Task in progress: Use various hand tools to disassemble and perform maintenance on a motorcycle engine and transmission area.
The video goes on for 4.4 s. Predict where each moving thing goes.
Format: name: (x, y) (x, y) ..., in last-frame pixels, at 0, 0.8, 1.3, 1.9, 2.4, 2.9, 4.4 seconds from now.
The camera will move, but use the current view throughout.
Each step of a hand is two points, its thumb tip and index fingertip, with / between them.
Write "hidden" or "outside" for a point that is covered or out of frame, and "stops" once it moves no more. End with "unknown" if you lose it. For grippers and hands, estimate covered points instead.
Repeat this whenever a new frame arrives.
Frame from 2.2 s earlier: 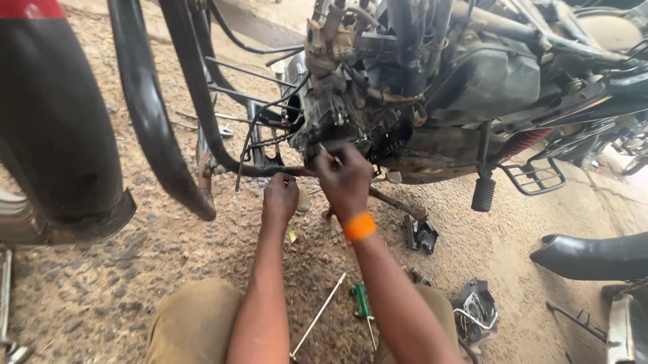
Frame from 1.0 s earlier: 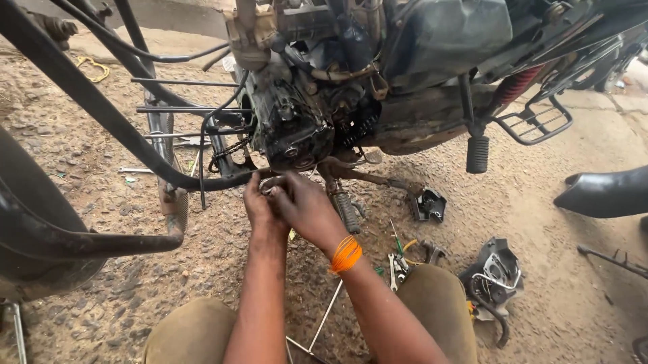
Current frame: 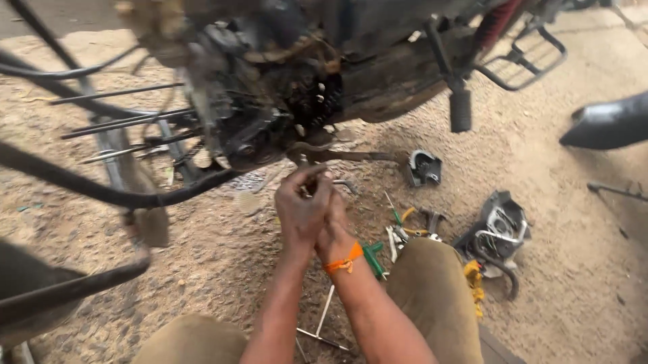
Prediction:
black-handled T socket wrench: hidden hidden hidden (309, 341) (288, 332) (313, 297) (329, 208)
handful of silver bolts: (308, 188) (424, 258) (431, 182) hidden hidden hidden hidden
left hand: (321, 175)/(319, 167) (331, 212)/(318, 208) (335, 206)/(318, 207) (326, 217)/(318, 200) (276, 220)/(270, 218) (263, 209)/(254, 213) (329, 195)/(308, 162)
right hand: (319, 176)/(303, 177) (432, 246)/(426, 244) (442, 181)/(428, 183) (384, 214)/(380, 198) outside/(304, 362) (325, 289)/(307, 300) (337, 244)/(318, 230)

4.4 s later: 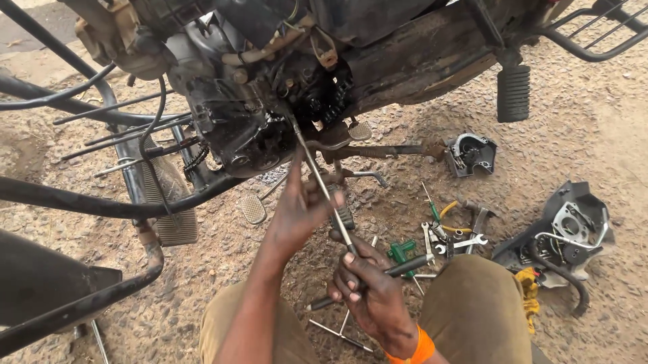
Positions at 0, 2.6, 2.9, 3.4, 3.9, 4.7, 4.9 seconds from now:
black-handled T socket wrench: (336, 217) (335, 215) (316, 252) (332, 230) (328, 260) (329, 280) (336, 257)
left hand: (339, 200)/(318, 160) (378, 325)/(368, 327) (380, 256)/(376, 260) (378, 256)/(395, 266) (405, 275)/(379, 249) (344, 194)/(346, 187) (339, 187)/(343, 191)
right hand: (348, 256)/(331, 237) (334, 274)/(357, 282) (346, 280)/(366, 299) (293, 308)/(309, 314) (420, 302)/(402, 301) (377, 324)/(399, 308) (397, 304)/(362, 314)

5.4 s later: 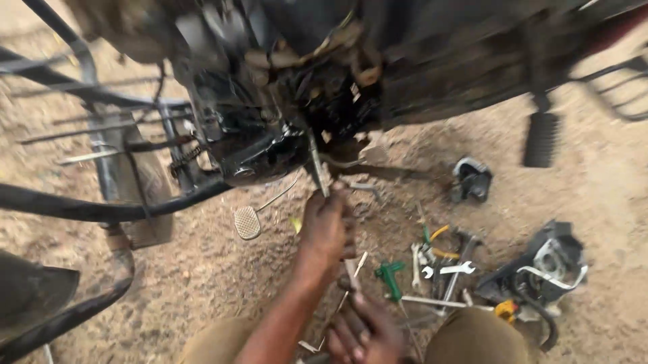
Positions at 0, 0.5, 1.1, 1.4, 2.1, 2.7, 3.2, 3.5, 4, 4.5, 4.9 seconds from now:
black-handled T socket wrench: (339, 233) (358, 231) (352, 213) (341, 220) (339, 241) (346, 238) (332, 230) (343, 257) (363, 257) (336, 211) (361, 218)
left hand: (335, 183)/(342, 210) (352, 178)/(353, 182) (429, 275)/(416, 261) (430, 309)/(422, 309) outside (379, 349)/(376, 334) (358, 316)/(353, 306) (383, 300)/(373, 281) (417, 356)/(384, 306) (445, 275)/(441, 266) (428, 308)/(421, 310)
right hand: (368, 297)/(347, 280) (383, 279)/(363, 269) (355, 295)/(344, 300) (337, 318)/(334, 319) (337, 339)/(349, 323) (372, 254)/(362, 263) (399, 282)/(389, 280) (445, 341)/(397, 362) (422, 351)/(390, 352) (376, 292)/(370, 281) (394, 321)/(387, 292)

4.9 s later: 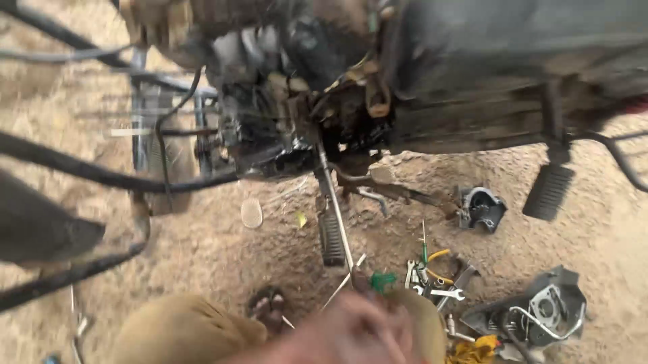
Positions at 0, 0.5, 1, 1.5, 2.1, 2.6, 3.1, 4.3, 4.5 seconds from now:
black-handled T socket wrench: (344, 243) (335, 272) (345, 259) (344, 271) (337, 267) (336, 280) (341, 270) (338, 279) (343, 279)
left hand: (383, 339)/(378, 340) (345, 241)/(350, 268) (348, 221)/(354, 247) (345, 228)/(353, 246) (347, 223)/(357, 243) (335, 209)/(349, 237) (363, 246)/(362, 272) (338, 215)/(354, 242) (346, 227)/(351, 253)
right hand: (360, 345)/(358, 315) outside outside outside/(342, 362) outside/(365, 344) outside (356, 352)/(354, 343) (376, 356)/(378, 326) (358, 359)/(356, 352)

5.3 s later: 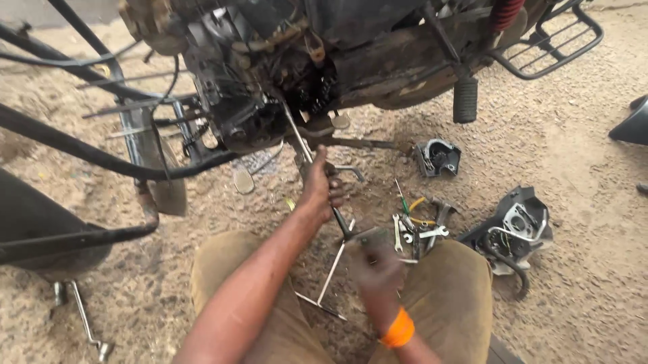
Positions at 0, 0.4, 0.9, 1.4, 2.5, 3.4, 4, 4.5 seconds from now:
black-handled T socket wrench: (326, 192) (324, 195) (324, 191) (332, 186) (330, 211) (287, 287) (325, 282) (325, 282)
single engine bolt: hidden hidden hidden hidden (283, 96) (466, 219) hidden hidden
left hand: (322, 146)/(334, 173) (314, 143)/(327, 169) (307, 137)/(322, 158) (336, 161)/(340, 179) (323, 174)/(332, 189) (316, 231)/(317, 245) (368, 237)/(354, 208) (310, 299)/(311, 279)
right hand: (352, 248)/(370, 228) (339, 277)/(343, 268) (364, 258)/(361, 265) (369, 230)/(366, 216) (289, 100)/(292, 105) (463, 216)/(464, 219) (538, 255)/(547, 250) (487, 274)/(497, 282)

